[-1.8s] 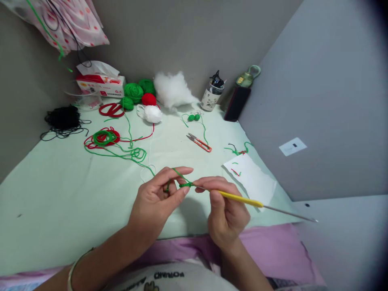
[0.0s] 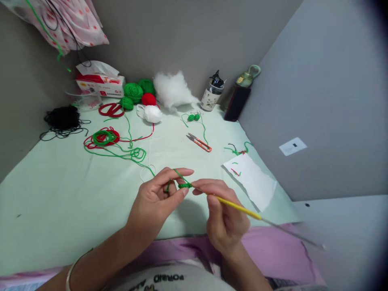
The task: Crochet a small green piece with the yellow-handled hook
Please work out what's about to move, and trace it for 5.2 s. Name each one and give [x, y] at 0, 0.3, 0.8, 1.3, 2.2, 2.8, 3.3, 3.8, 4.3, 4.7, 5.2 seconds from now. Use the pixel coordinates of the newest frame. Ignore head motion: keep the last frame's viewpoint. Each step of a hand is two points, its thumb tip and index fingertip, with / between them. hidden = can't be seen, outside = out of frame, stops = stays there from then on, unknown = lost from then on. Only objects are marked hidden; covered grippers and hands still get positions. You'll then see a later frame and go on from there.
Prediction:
yellow-handled crochet hook: [239, 208] [233, 212] [230, 181] [208, 234] [241, 190] [236, 180] [234, 209] [208, 224] [231, 180] [240, 191] [239, 189]
small green crochet piece: [185, 186] [186, 183] [191, 187] [188, 186] [189, 185] [189, 187] [188, 184] [188, 183] [194, 187] [187, 187] [187, 183]
left hand: [192, 187]/[193, 174] [190, 179]/[192, 169] [194, 183]/[193, 167] [194, 186]/[190, 167] [195, 182]/[194, 169] [193, 184]/[193, 171] [192, 181]/[195, 169] [195, 182]/[195, 168] [196, 185]/[198, 174] [191, 186]/[193, 173] [192, 182]/[194, 169]
right hand: [207, 196]/[198, 190] [206, 193]/[196, 186] [214, 178]/[204, 180] [196, 199]/[183, 193] [219, 184]/[211, 183] [221, 178]/[208, 183] [209, 193]/[197, 187] [195, 195]/[186, 186] [214, 178]/[203, 179] [218, 187]/[204, 184] [218, 183]/[206, 183]

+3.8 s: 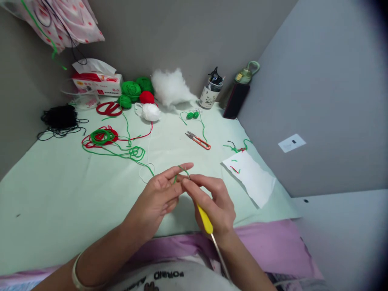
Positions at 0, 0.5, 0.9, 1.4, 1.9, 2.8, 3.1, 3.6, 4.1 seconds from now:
yellow-handled crochet hook: [206, 220] [229, 176] [238, 187] [237, 184] [230, 198] [241, 199] [208, 222] [221, 208] [230, 184]
right hand: [193, 191]/[184, 182] [212, 174]/[201, 175] [216, 183]/[202, 181] [216, 179]/[204, 180] [204, 184]/[197, 177] [212, 190]/[201, 183] [194, 191]/[182, 183] [195, 189]/[186, 181] [207, 177]/[198, 177]

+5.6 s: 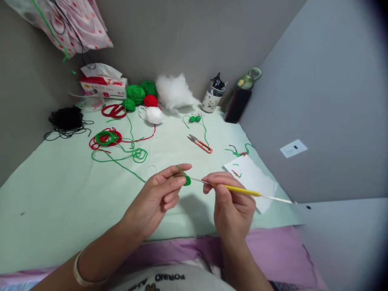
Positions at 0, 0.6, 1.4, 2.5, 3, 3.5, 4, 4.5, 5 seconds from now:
yellow-handled crochet hook: [238, 190] [229, 181] [238, 206] [190, 153] [183, 159] [186, 163] [176, 167] [175, 165] [175, 165]
small green crochet piece: [187, 180] [192, 185] [188, 184] [161, 162] [164, 162] [167, 164] [156, 167] [155, 164] [154, 163]
left hand: [191, 178]/[192, 167] [196, 183]/[197, 171] [192, 180]/[194, 168] [170, 158]/[161, 159] [168, 160]/[159, 160] [170, 160]/[162, 163] [161, 162]/[154, 162] [158, 158]/[153, 159] [157, 158]/[153, 159]
right hand: [214, 183]/[207, 181] [211, 177]/[203, 178] [208, 191]/[199, 184] outside/[192, 263] unknown

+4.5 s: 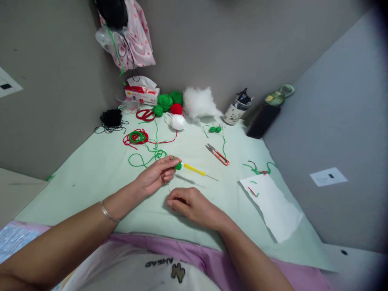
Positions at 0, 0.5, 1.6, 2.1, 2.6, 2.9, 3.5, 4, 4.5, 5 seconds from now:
yellow-handled crochet hook: [195, 170] [195, 169] [197, 173] [210, 179] [244, 211] [234, 209] [240, 199] [251, 196] [235, 231] [219, 231]
small green crochet piece: [178, 166] [178, 165] [179, 168] [185, 173] [205, 199] [201, 194] [203, 195] [201, 192] [205, 193] [204, 190]
left hand: [182, 161]/[177, 161] [182, 161]/[177, 161] [184, 163]/[177, 162] [190, 166]/[185, 167] [210, 195]/[212, 173] [207, 194]/[205, 171] [209, 194]/[207, 171] [206, 191]/[207, 174] [209, 191]/[209, 175] [211, 189]/[212, 175]
right hand: [170, 203]/[168, 211] [170, 203]/[167, 210] [170, 207]/[167, 214] [194, 178]/[195, 167] [231, 204]/[216, 198] [213, 195]/[208, 192] [218, 192]/[212, 190] [230, 190]/[219, 193] [216, 201]/[205, 194] [209, 200]/[203, 192]

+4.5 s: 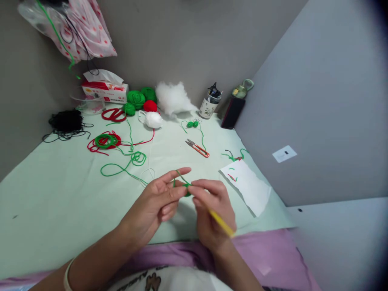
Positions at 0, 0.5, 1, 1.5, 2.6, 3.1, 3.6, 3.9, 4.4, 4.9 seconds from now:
yellow-handled crochet hook: [221, 222] [207, 226] [228, 185] [216, 231] [231, 191] [230, 179] [229, 182] [224, 227] [230, 201] [226, 194]
right hand: [200, 195]/[188, 191] [194, 196]/[185, 189] [208, 180]/[199, 183] [193, 201]/[184, 193] [206, 184]/[200, 184] [216, 178]/[207, 184] [214, 180]/[203, 185] [198, 199]/[187, 193] [200, 191]/[192, 186] [205, 185]/[197, 185]

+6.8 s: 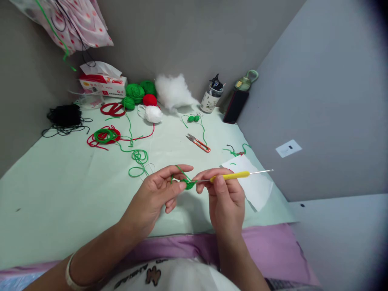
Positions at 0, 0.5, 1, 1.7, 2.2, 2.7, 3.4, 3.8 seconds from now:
yellow-handled crochet hook: [232, 176] [210, 220] [238, 187] [237, 187] [230, 175] [233, 213] [236, 190] [223, 212]
right hand: [216, 174]/[204, 179] [197, 190]/[186, 183] [217, 180]/[207, 182] [211, 181]/[202, 179] [215, 173]/[204, 180] [203, 194]/[192, 192] [212, 182]/[202, 183] [201, 188]/[192, 182]

